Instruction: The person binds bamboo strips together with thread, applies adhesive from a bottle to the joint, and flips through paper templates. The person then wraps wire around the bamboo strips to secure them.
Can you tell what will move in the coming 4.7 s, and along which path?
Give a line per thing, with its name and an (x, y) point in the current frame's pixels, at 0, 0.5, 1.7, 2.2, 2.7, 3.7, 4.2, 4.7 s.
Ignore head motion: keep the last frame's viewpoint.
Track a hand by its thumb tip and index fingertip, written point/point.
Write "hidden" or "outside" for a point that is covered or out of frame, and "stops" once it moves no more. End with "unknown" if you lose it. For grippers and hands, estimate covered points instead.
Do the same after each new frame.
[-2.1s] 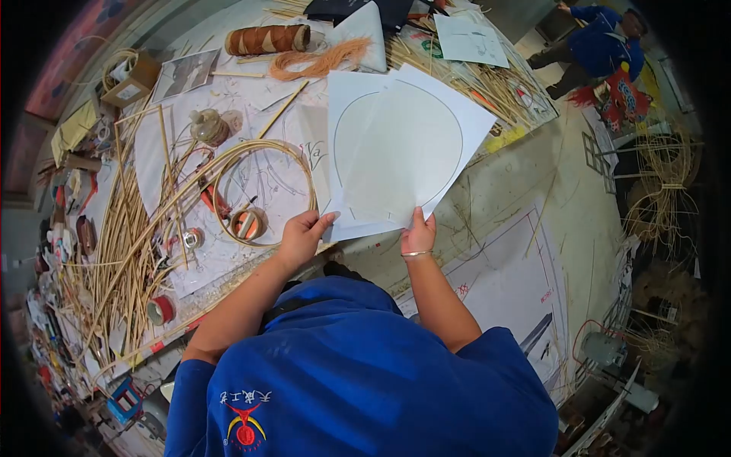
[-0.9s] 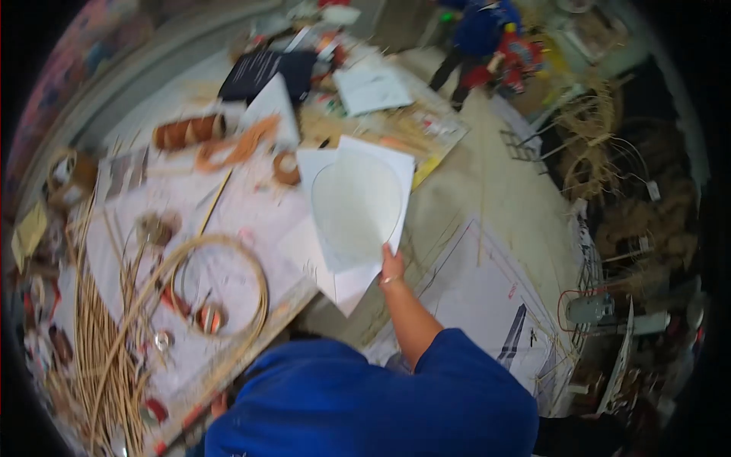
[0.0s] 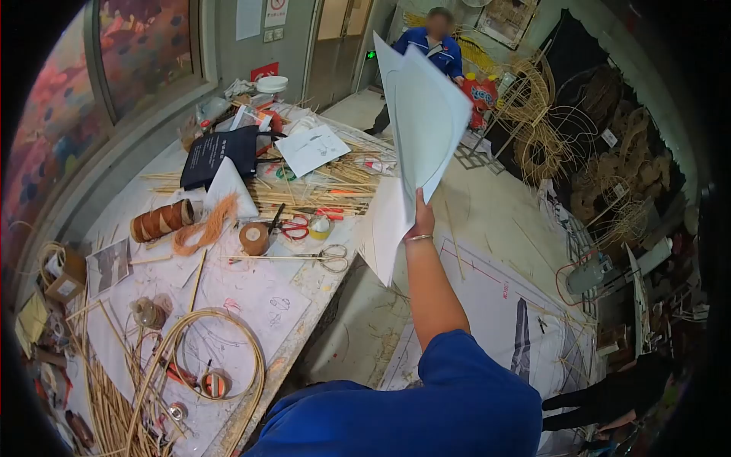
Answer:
white paper templates: (416, 137) (416, 126) (263, 270) (268, 290) (271, 304) stops
left hand: (239, 410)/(244, 415) (237, 411)/(242, 417) outside outside outside outside unknown
right hand: (417, 190)/(413, 187) (419, 180)/(415, 175) (306, 271)/(308, 267) (294, 332)/(285, 318) (290, 405)/(289, 399) outside unknown

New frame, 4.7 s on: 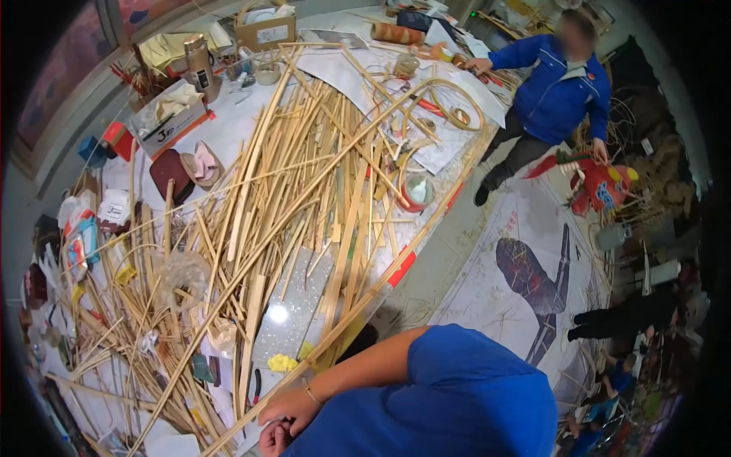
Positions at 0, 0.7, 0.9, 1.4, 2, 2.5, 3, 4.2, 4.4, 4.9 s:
short piece of thin thread: hidden outside (324, 447) (353, 413) outside hidden hidden outside outside outside
left hand: (277, 420)/(274, 417) outside (296, 441)/(292, 440) outside outside outside outside outside stops
right hand: (291, 428)/(263, 422) outside (349, 427)/(349, 422) (359, 415)/(360, 411) outside outside outside outside outside outside

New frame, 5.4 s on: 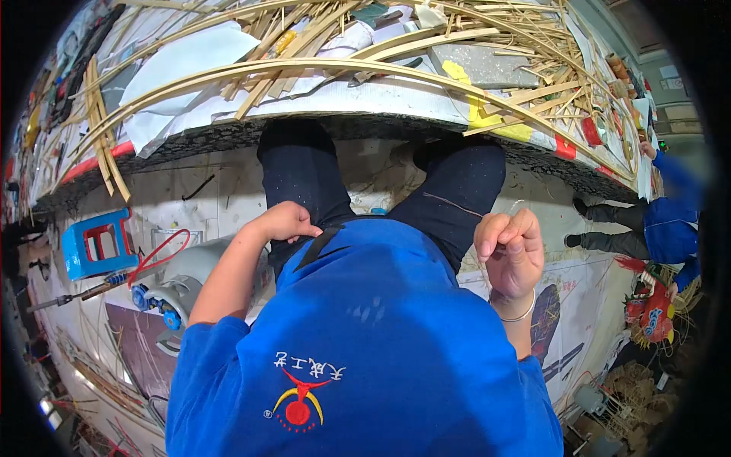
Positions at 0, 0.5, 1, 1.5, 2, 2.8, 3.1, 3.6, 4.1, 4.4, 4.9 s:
long bamboo strips with looped end: (480, 95) (480, 95) (480, 95) (471, 114) (495, 111) (493, 130) (486, 133) (498, 124) (517, 128) stops
short piece of thin thread: (480, 217) (467, 189) (378, 141) (400, 159) (420, 164) (410, 163) (402, 163) (400, 157) (379, 173) (387, 170) hidden
left hand: (318, 232)/(298, 236) (319, 226)/(300, 233) (354, 125)/(362, 124) (297, 72)/(296, 44) (293, 63)/(292, 51) (309, 110)/(308, 93) (311, 120)/(311, 103) (332, 115)/(329, 98) (375, 163)/(378, 167) (377, 171)/(375, 176) (373, 148)/(373, 163)
right hand: (522, 242)/(506, 240) (481, 200)/(473, 202) (390, 152)/(392, 159) (406, 166)/(407, 171) (419, 170)/(419, 177) (410, 172)/(410, 180) (403, 170)/(402, 178) (403, 163)/(403, 171) (387, 177)/(388, 182) (397, 168)/(398, 175) (386, 167)/(388, 172)

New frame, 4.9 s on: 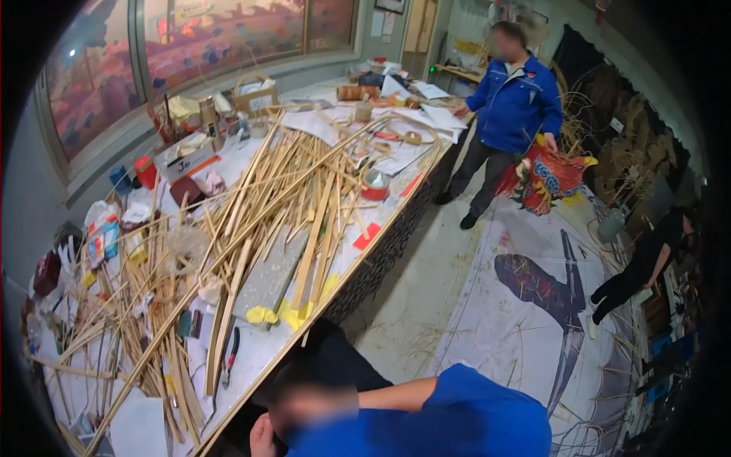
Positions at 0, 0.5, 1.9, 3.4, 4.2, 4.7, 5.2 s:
long bamboo strips with looped end: (316, 313) (316, 313) (316, 313) (316, 313) (288, 342) (283, 344) (286, 337)
short piece of thin thread: hidden hidden (307, 345) hidden (262, 416) (256, 407) (259, 403)
left hand: (268, 419)/(277, 423) (243, 414)/(254, 423) (218, 404)/(230, 411) (263, 433)/(274, 439) (224, 427)/(230, 422) (241, 423)/(238, 421) (232, 412)/(224, 408)
right hand: (286, 415)/(291, 415) (289, 416)/(295, 417) (302, 326)/(300, 339) (287, 436)/(287, 435) (270, 415)/(272, 416) (263, 408)/(265, 411) (265, 404)/(266, 406)

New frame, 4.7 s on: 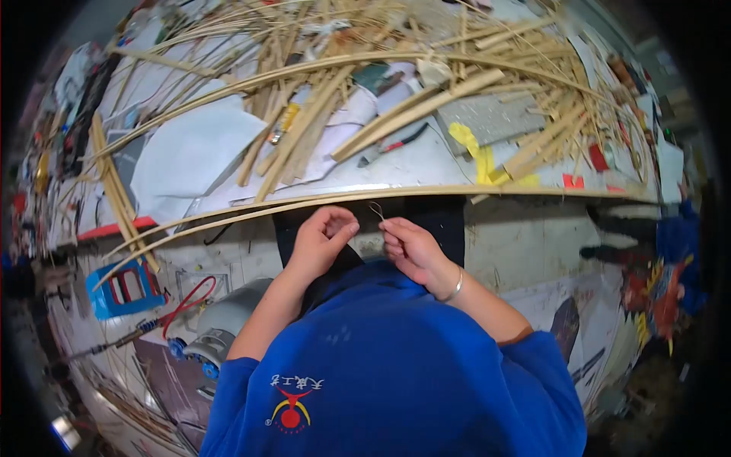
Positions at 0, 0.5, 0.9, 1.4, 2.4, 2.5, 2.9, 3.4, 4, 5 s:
short piece of thin thread: (379, 216) (386, 215) (359, 190) (376, 181) (380, 212) (375, 212) (371, 222) (372, 220) (376, 226) (340, 193)
left hand: (349, 220)/(345, 214) (351, 201)/(347, 190) (349, 194)/(347, 176) (379, 171)/(359, 170) (379, 202)/(374, 203) (380, 216)/(376, 213) (376, 228)/(375, 206) (363, 257)/(376, 247) (373, 268)/(382, 257) (301, 181)/(314, 178)
right hand: (386, 224)/(384, 228) (391, 221)/(389, 224) (380, 180)/(374, 175) (377, 183)/(372, 177) (384, 220)/(382, 224) (384, 224)/(381, 228) (381, 227)/(375, 226) (377, 203)/(365, 206) (379, 203)/(367, 205) (344, 199)/(344, 205)

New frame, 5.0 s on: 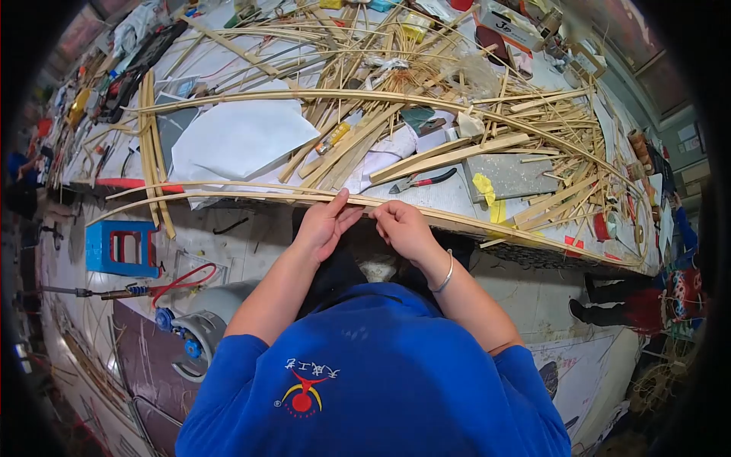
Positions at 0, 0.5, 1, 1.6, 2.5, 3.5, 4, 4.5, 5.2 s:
long bamboo strips with looped end: (493, 228) (489, 226) (489, 227) (503, 232) (502, 231) (496, 230) (515, 235) (533, 245) (525, 244)
short piece of thin thread: (372, 209) (393, 209) (378, 203) (387, 201) (402, 198) (391, 223) hidden hidden hidden
left hand: (342, 190)/(353, 191) (340, 188)/(353, 190) (351, 193)/(362, 191) (364, 201)/(362, 196) (373, 200)/(371, 194) (382, 199)/(384, 198) (380, 206)/(383, 205) (383, 208)/(385, 208) (380, 204)/(384, 200)
right hand: (375, 215)/(373, 221) (397, 220)/(405, 208) (382, 211)/(389, 206) (398, 220)/(406, 217) (409, 194)/(415, 192) (390, 231)/(384, 231) (393, 216)/(390, 214) (396, 218)/(391, 220) (389, 202)/(396, 200)

